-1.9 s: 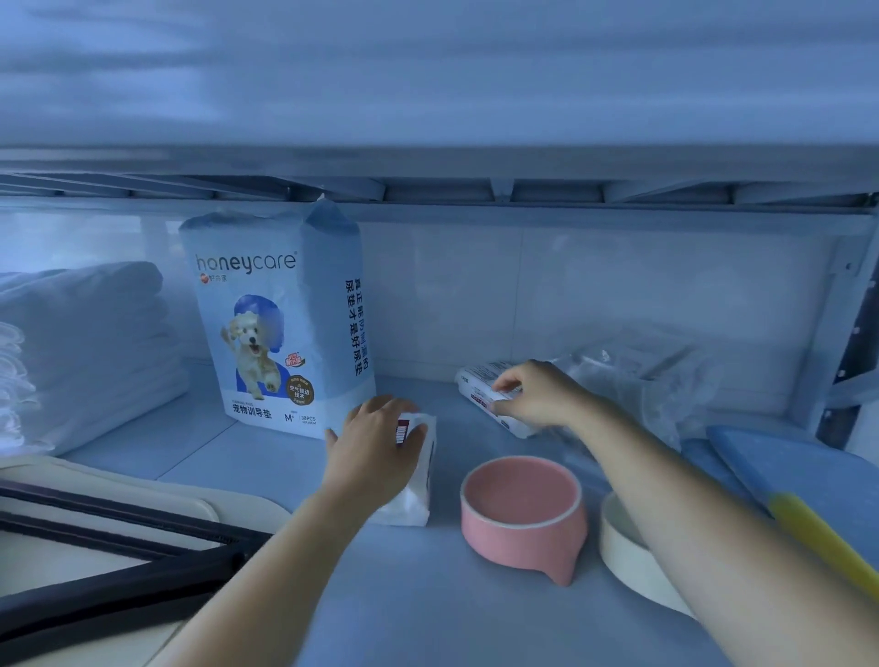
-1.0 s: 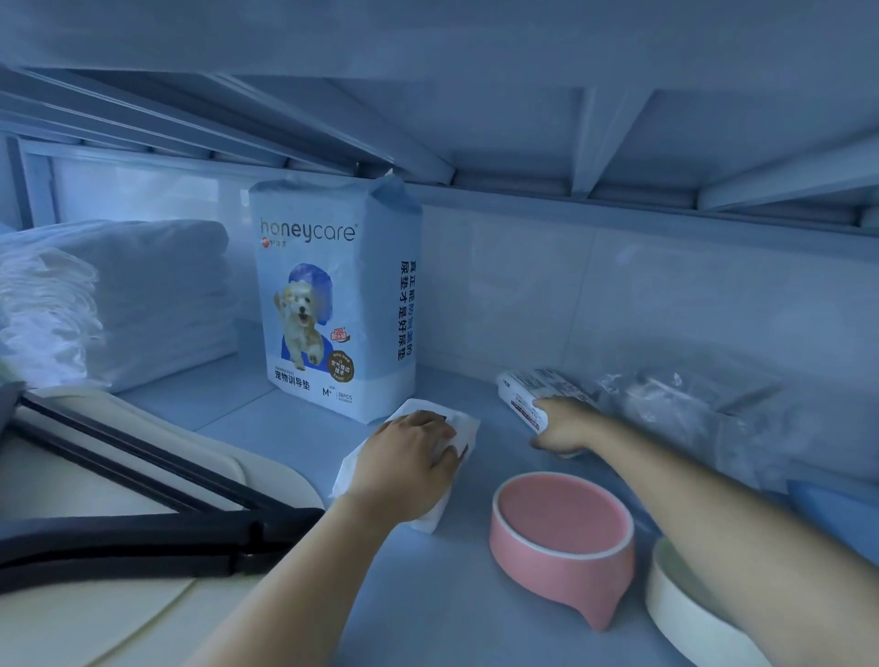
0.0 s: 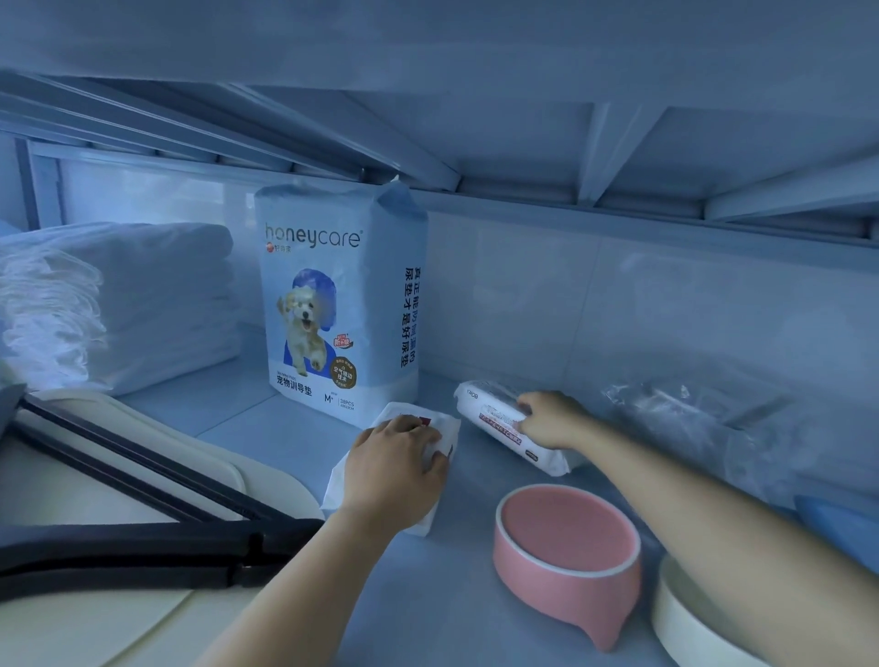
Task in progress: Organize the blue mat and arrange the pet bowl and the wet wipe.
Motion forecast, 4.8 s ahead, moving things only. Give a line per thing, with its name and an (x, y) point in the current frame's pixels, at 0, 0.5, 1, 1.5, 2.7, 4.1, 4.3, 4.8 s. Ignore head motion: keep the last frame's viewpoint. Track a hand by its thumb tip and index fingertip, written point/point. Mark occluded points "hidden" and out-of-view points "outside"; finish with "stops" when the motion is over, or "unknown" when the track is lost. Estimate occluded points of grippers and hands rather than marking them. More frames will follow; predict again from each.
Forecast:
white wet wipe pack: (516, 426) (493, 430) (503, 430) (514, 434) (507, 425) stops
pink cat-ear pet bowl: (567, 557) (567, 557) (567, 557) (567, 557) (571, 558) (558, 509) (556, 500) (538, 477)
left hand: (442, 446)/(442, 431) (441, 453)/(440, 427) (443, 448)/(441, 425) (440, 452)/(441, 430) (536, 527)/(566, 525) (532, 530)/(549, 480) (534, 526)/(546, 473) (531, 491)/(532, 440)
right hand: (521, 423)/(521, 417) (502, 382)/(494, 362) (509, 407)/(495, 397) (519, 449)/(533, 425) (615, 598)/(581, 521) (588, 502)/(575, 487) (592, 504)/(584, 480) (580, 498)/(586, 457)

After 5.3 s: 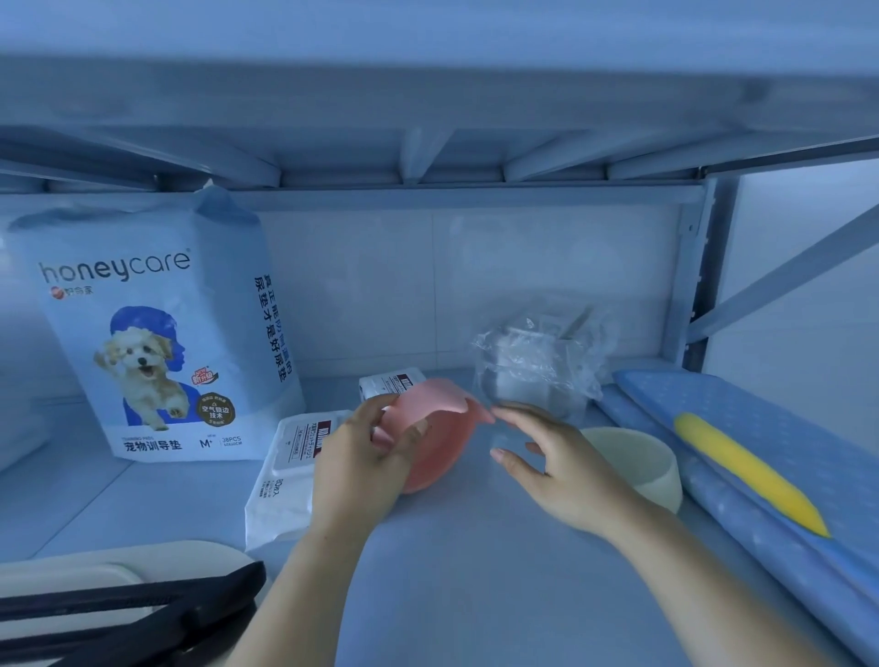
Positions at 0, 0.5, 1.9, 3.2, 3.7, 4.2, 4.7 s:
pink cat-ear pet bowl: (430, 435) (440, 447) (465, 484) (475, 483) (476, 494) (447, 492) (447, 492)
cream cat-ear pet bowl: (632, 470) (632, 470) (632, 470) (604, 477) (608, 516) (625, 555) (635, 548)
left hand: (420, 423)/(402, 400) (418, 420)/(407, 411) (430, 463)/(417, 496) (485, 513)/(499, 498) (492, 495)/(502, 502) (609, 601)/(601, 530) (597, 587)/(600, 500)
right hand: (492, 447)/(482, 406) (499, 452)/(489, 402) (496, 505)/(492, 505) (560, 501)/(570, 454) (595, 550)/(585, 471) (647, 604)/(635, 515) (660, 568)/(649, 488)

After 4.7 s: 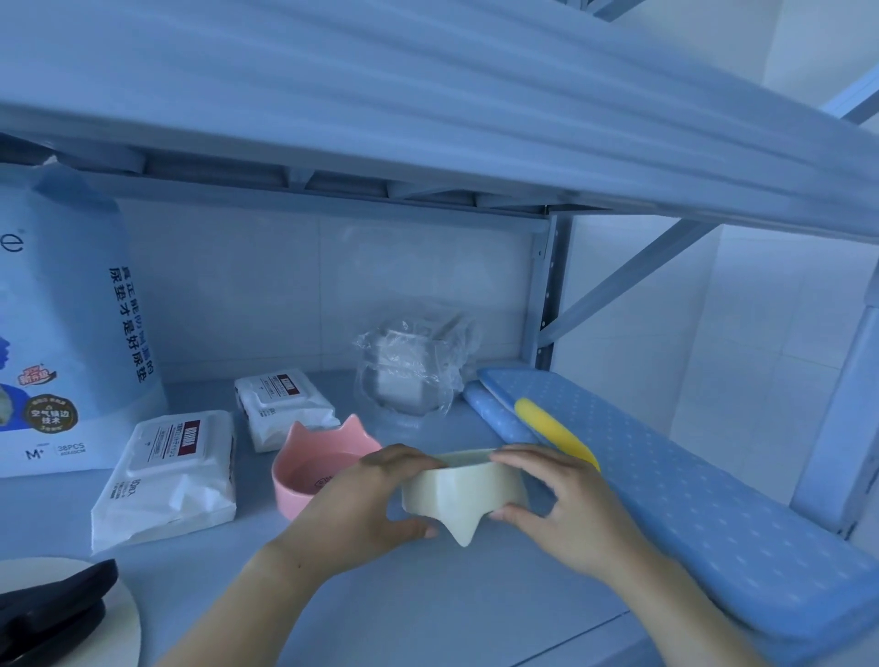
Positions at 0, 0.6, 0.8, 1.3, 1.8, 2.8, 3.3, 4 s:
cream cat-ear pet bowl: (464, 491) (448, 456) (439, 463) (428, 459) (439, 465) (470, 503) stops
left hand: (441, 533)/(449, 465) (429, 466)/(429, 422) (417, 448)/(419, 422) (400, 441)/(403, 423) (421, 443)/(422, 431) (438, 504)/(455, 503) (409, 461)/(424, 448) (353, 453)/(347, 415)
right hand: (488, 511)/(484, 451) (497, 464)/(504, 423) (490, 475)/(494, 429) (454, 516)/(452, 471) (449, 536)/(447, 511) (476, 549)/(477, 538) (484, 462)/(485, 461) (397, 358)/(406, 325)

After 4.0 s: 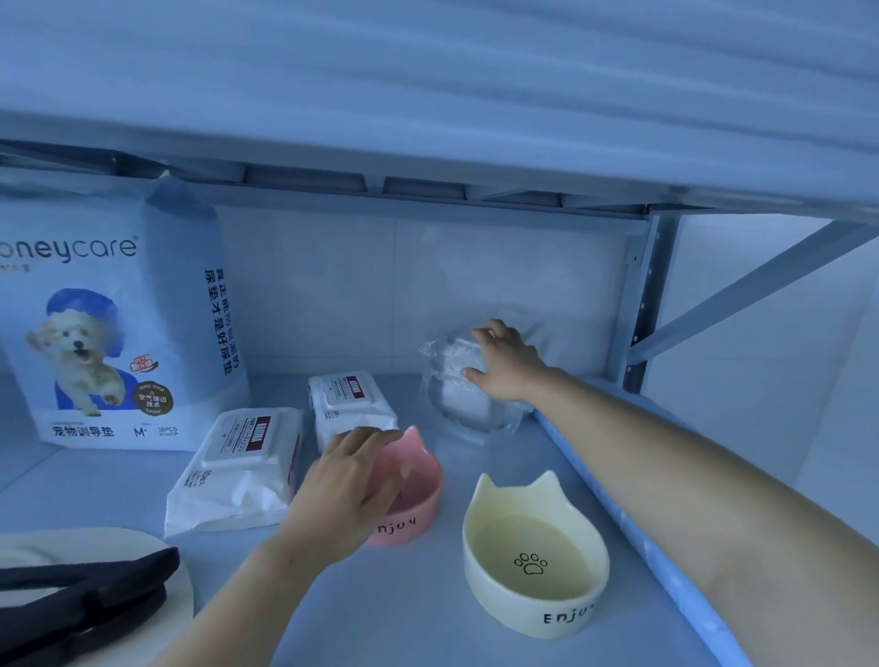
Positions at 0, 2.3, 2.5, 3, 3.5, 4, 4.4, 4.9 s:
left hand: (403, 473)/(403, 428) (391, 475)/(384, 460) (392, 476)/(396, 476) (399, 474)/(398, 480) (395, 468)/(400, 461) (410, 482)/(423, 447) (525, 507)/(530, 465) outside
right hand: (462, 370)/(474, 335) (466, 377)/(466, 358) (467, 377)/(467, 362) (468, 376)/(467, 356) (473, 380)/(477, 356) (504, 442)/(504, 388) (787, 557)/(767, 495) outside

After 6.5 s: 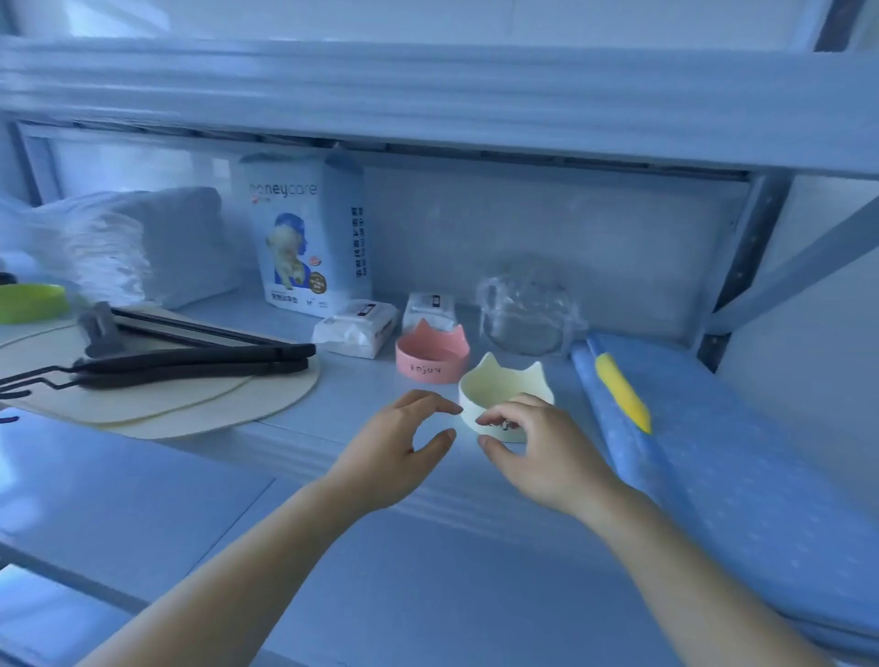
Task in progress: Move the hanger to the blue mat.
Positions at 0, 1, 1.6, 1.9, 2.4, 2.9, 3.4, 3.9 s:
bunch of black hangers: (172, 351) (172, 351) (154, 357) (152, 355) (153, 359) (153, 360) (178, 368) (176, 364)
left hand: (453, 429)/(464, 407) (34, 307)/(61, 306) (112, 332)/(129, 337) (96, 336)/(116, 343) (64, 360)/(99, 345) (75, 330)/(94, 329) (108, 322)/(114, 322) (126, 316)/(136, 319)
right hand: (477, 433)/(473, 417) (114, 350)/(117, 335) (109, 359)/(118, 350) (110, 366)/(122, 352) (112, 382)/(126, 365) (108, 386)/(126, 368) (185, 392)/(246, 338) (181, 380)/(232, 336)

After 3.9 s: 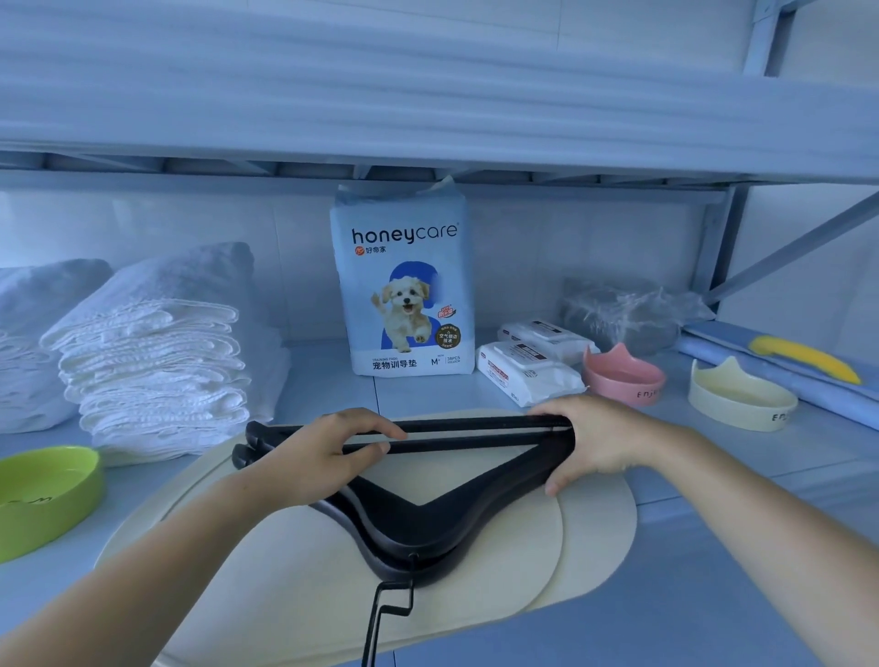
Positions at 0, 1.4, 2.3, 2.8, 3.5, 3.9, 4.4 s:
bunch of black hangers: (416, 484) (455, 488) (504, 434) (516, 421) (834, 461) outside outside
left hand: (389, 441)/(409, 439) (307, 503)/(330, 479) (470, 412)/(479, 379) (497, 387)/(514, 355) (866, 390)/outside outside outside
right hand: (540, 493)/(518, 420) (493, 542)/(487, 517) (551, 469)/(544, 422) (582, 451)/(577, 415) outside outside outside

